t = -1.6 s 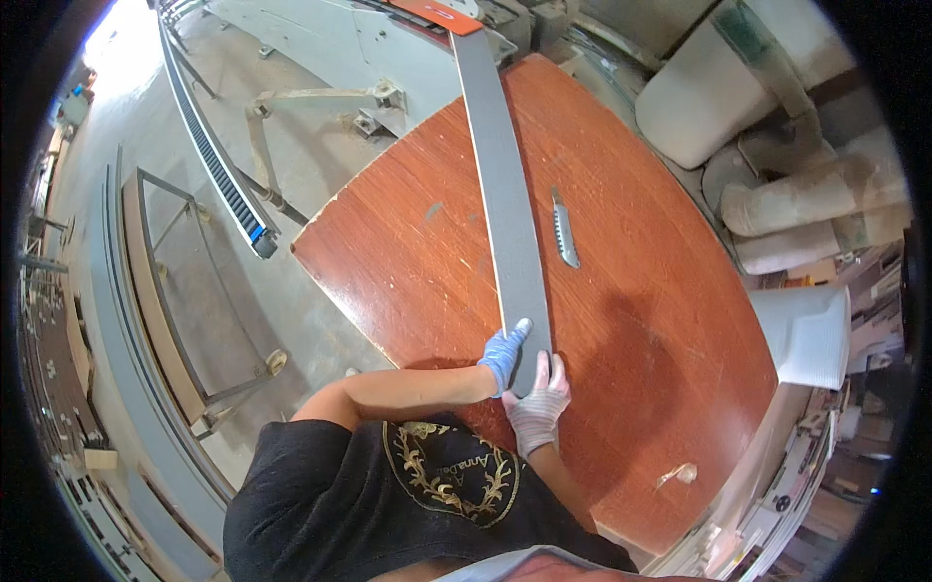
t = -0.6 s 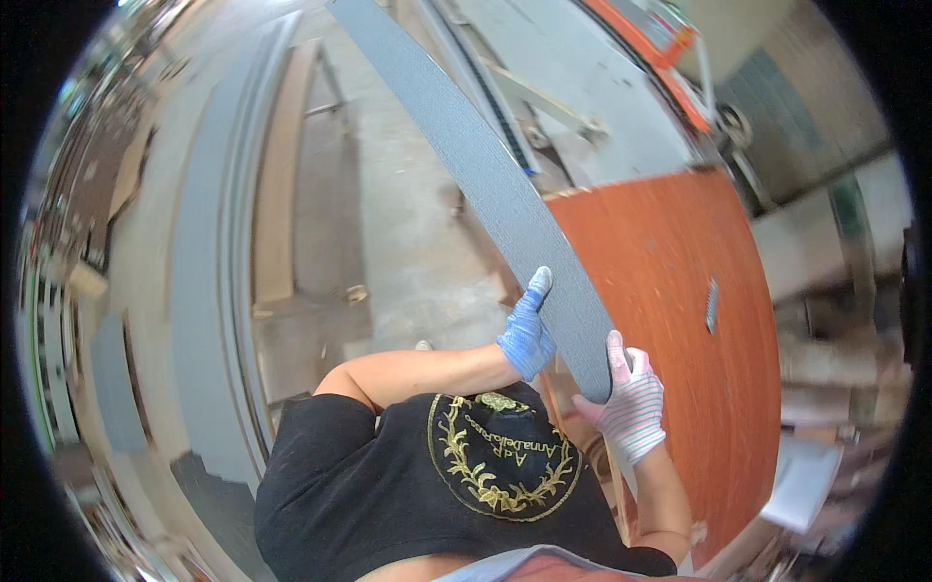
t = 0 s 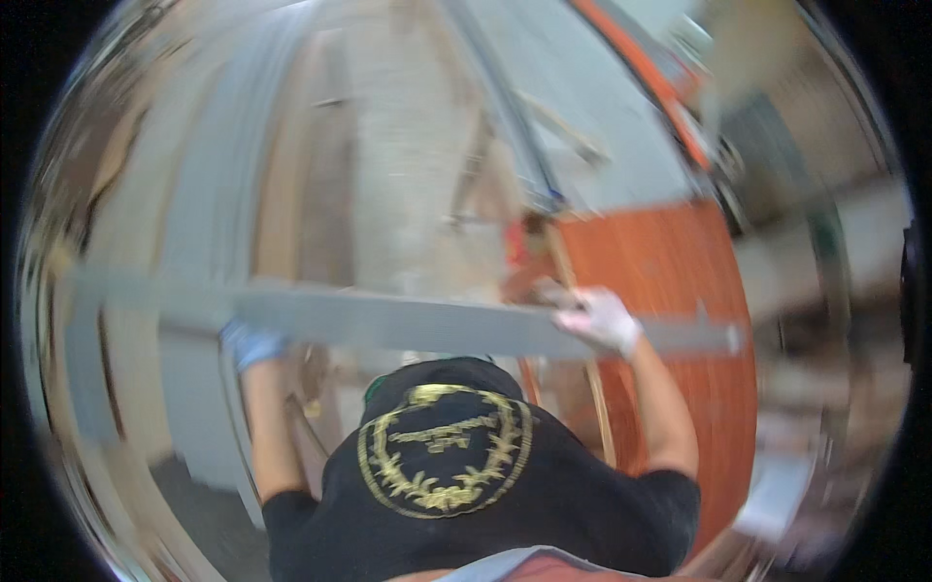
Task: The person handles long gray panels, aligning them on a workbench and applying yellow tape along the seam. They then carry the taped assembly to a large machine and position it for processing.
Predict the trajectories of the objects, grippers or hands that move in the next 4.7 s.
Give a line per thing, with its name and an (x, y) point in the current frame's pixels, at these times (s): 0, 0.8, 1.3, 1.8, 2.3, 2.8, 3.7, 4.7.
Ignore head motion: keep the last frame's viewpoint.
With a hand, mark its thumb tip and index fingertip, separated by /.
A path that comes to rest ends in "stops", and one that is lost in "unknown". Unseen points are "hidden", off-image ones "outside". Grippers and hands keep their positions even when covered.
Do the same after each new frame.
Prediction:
long narrow gray strip: (422, 324) (419, 251) (304, 262) (266, 260) (249, 249) (259, 294) (274, 305) (274, 305)
wood-topped metal cart: (284, 182) (284, 182) (284, 182) (284, 182) (284, 182) (284, 182) (284, 182) (250, 150)
stack of wide gray panels: (204, 233) (204, 233) (204, 233) (204, 233) (204, 233) (204, 233) (204, 233) (220, 216)
left hand: (245, 299)/(262, 283) (230, 478)/(234, 455) (222, 500)/(236, 505) (259, 559)/(240, 547) (225, 375)/(223, 372) (248, 274)/(260, 275) (284, 496)/(290, 475) (268, 390)/(299, 370)
right hand: (559, 322)/(567, 314) (377, 278)/(388, 254) (298, 245)/(283, 233) (272, 162)/(252, 162) (276, 119)/(264, 106) (266, 174)/(266, 168) (310, 234)/(324, 251) (311, 174)/(332, 167)

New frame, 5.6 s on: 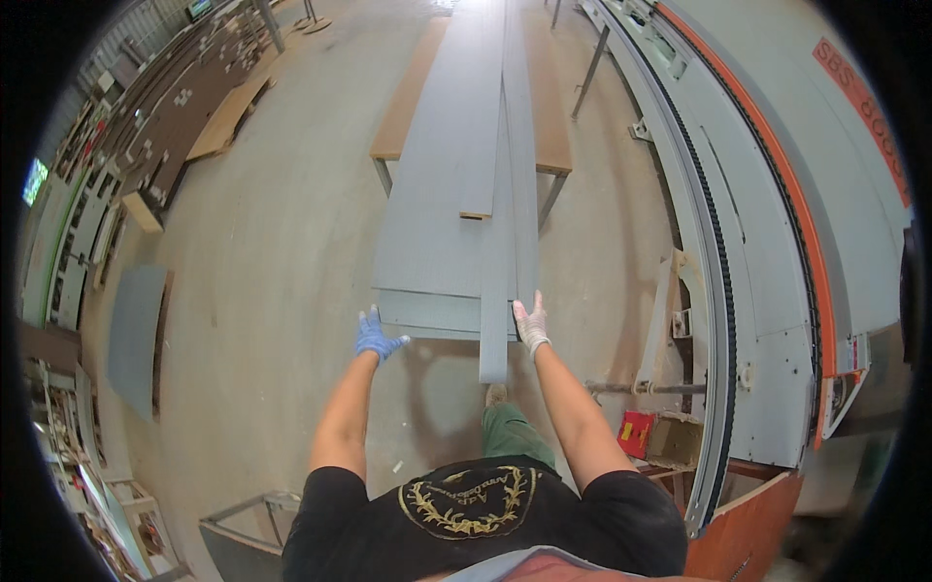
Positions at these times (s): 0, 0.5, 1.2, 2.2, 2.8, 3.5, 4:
long narrow gray strip: (501, 182) (531, 142) (522, 85) (507, 9) outside outside outside
long gray plank: (482, 95) (518, 63) (509, 26) outside outside stops
wood-topped metal cart: (473, 95) (500, 71) (499, 36) outside outside outside outside
stack of wide gray panels: (441, 167) (475, 128) (477, 75) (478, 7) outside outside outside
left hand: (406, 337)/(370, 305) (457, 244)/(423, 215) (466, 129)/(441, 110) (470, 33)/(453, 26) (480, 3)/outside outside outside
right hand: (514, 300)/(539, 287) (558, 219)/(567, 220) (554, 149)/(552, 147) (529, 49)/(525, 52) (516, 8)/(517, 11) outside outside

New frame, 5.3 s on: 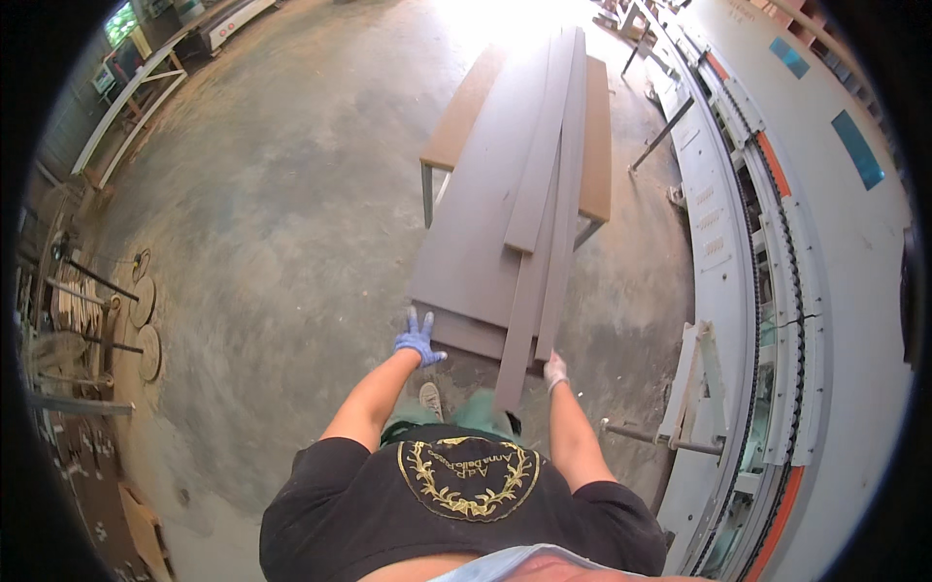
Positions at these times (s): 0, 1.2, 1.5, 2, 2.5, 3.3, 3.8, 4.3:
long narrow gray strip: (549, 204) (559, 126) (553, 113) (548, 71) (548, 71) (548, 71) (548, 71) (556, 57)
long gray plank: (545, 138) (548, 70) (540, 54) (546, 57) (546, 57) (534, 59) (517, 69) (514, 67)
wood-topped metal cart: (524, 131) (528, 62) (522, 50) (546, 60) stops
stack of wide gray panels: (488, 182) (519, 114) (516, 104) (547, 60) stops
left hand: (443, 358)/(424, 318) (336, 109)/(330, 110) (361, 92)/(358, 94) (349, 99)/(342, 104) (458, 53)/(456, 57) (520, 59)/(514, 63) (514, 68)/(510, 68) (510, 63)/(510, 69)
right hand: (547, 347)/(542, 349) (573, 172)/(577, 175) (557, 138)/(565, 146) (562, 118)/(564, 121) (550, 88)/(561, 90) (494, 86)/(509, 83) (509, 81)/(520, 83) (555, 81)/(565, 90)

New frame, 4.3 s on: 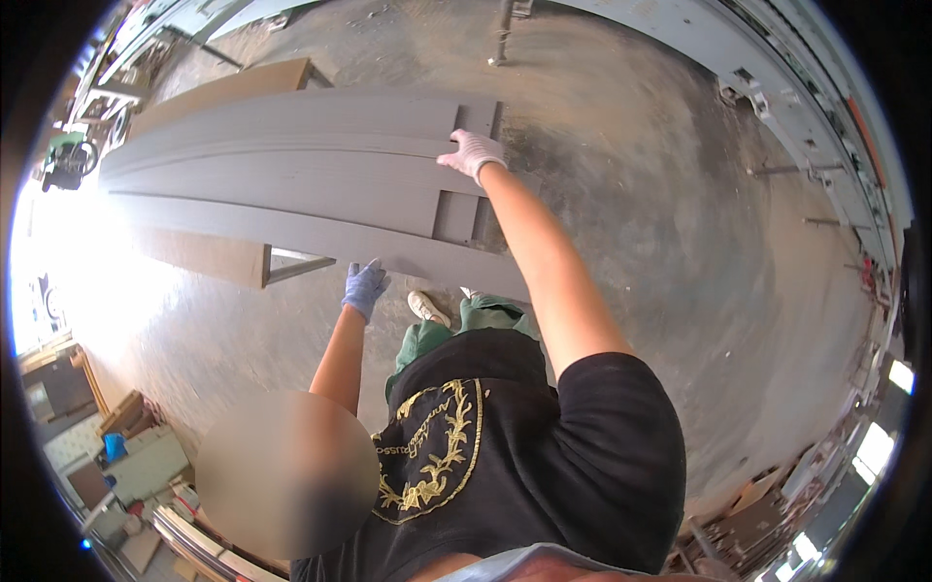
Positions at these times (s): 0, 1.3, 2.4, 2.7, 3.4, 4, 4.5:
long narrow gray strip: (306, 145) (282, 209) (184, 246) (160, 253) (118, 274) (94, 241) (78, 205)
long gray plank: (306, 233) (321, 227) (179, 266) (156, 270) (115, 285) (89, 250) (73, 213)
left hand: (375, 259)/(363, 252) (347, 245)/(333, 252) (207, 300)/(220, 288) (155, 294)/(166, 282) (105, 284)/(113, 279) (81, 252)/(89, 244) (68, 216)/(75, 209)
right hand: (441, 159)/(456, 137) (543, 300)/(546, 240) (230, 310)/(245, 295) (176, 310)/(175, 275) (103, 298)/(104, 276) (82, 261)/(83, 242) (69, 224)/(72, 208)

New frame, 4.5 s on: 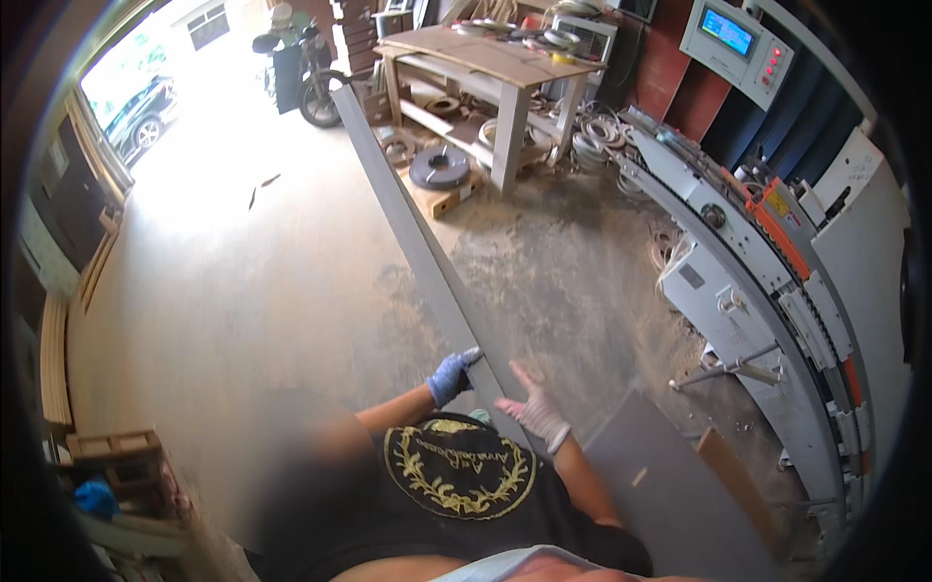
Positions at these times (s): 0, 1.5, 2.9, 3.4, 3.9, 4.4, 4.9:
long narrow gray strip: (473, 327) (508, 96) (530, 73) (540, 79) (548, 75) stops
long gray plank: (454, 327) (502, 85) (528, 63) (542, 71) stops
orange and black utility knife: hidden hidden (597, 97) (581, 109) (587, 108) (597, 110) (589, 118)
left hand: (477, 348)/(492, 353) (504, 77)/(496, 68) (563, 89)/(568, 82) (577, 95)/(581, 93) (587, 101)/(592, 99) stops
right hand: (499, 401)/(514, 363) (542, 96)/(541, 94) (593, 99)/(597, 96) (578, 105)/(579, 110) (586, 105)/(586, 110) (593, 106)/(598, 110) (586, 112)/(587, 117)

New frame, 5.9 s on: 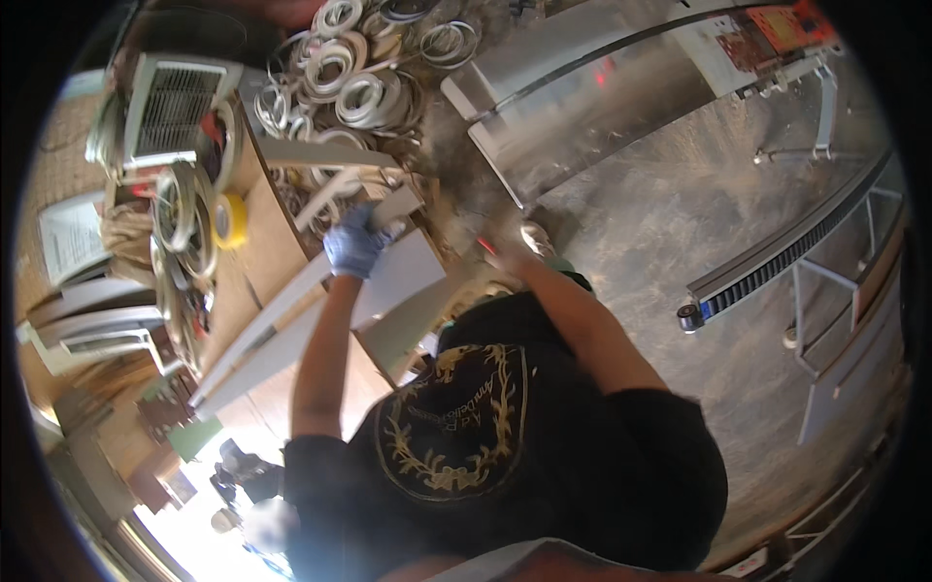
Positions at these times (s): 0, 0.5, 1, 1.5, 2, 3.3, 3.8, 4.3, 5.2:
long narrow gray strip: (303, 282) (303, 301) (294, 311) (290, 325) (289, 331) (262, 364) (253, 388) (235, 405) (247, 404)
long gray plank: (306, 323) (306, 323) (306, 323) (306, 323) (304, 351) (279, 374) (269, 396) (248, 413) (259, 413)
orange and black utility knife: (488, 247) (442, 229) (449, 232) (426, 236) (411, 272) (413, 288) (292, 335) (226, 346) (226, 346)
yellow tape roll: (229, 220) (229, 220) (229, 220) (229, 220) (229, 220) (229, 220) (229, 220) (224, 228) (271, 323)
left hand: (403, 225)/(378, 213) (404, 246)/(376, 225) (394, 252)/(375, 235) (385, 268)/(372, 247) (356, 274)/(350, 267) (359, 265)/(357, 263) (360, 266)/(357, 260) (343, 281)/(321, 256) (263, 362)/(251, 338)
right hand: (450, 229)/(454, 223) (438, 238)/(443, 231) (445, 227)/(437, 223) (430, 232)/(419, 219) (430, 242)/(417, 222) (456, 219)/(456, 192) (374, 200)/(362, 171) (235, 260)/(215, 251) (262, 369)/(258, 341)

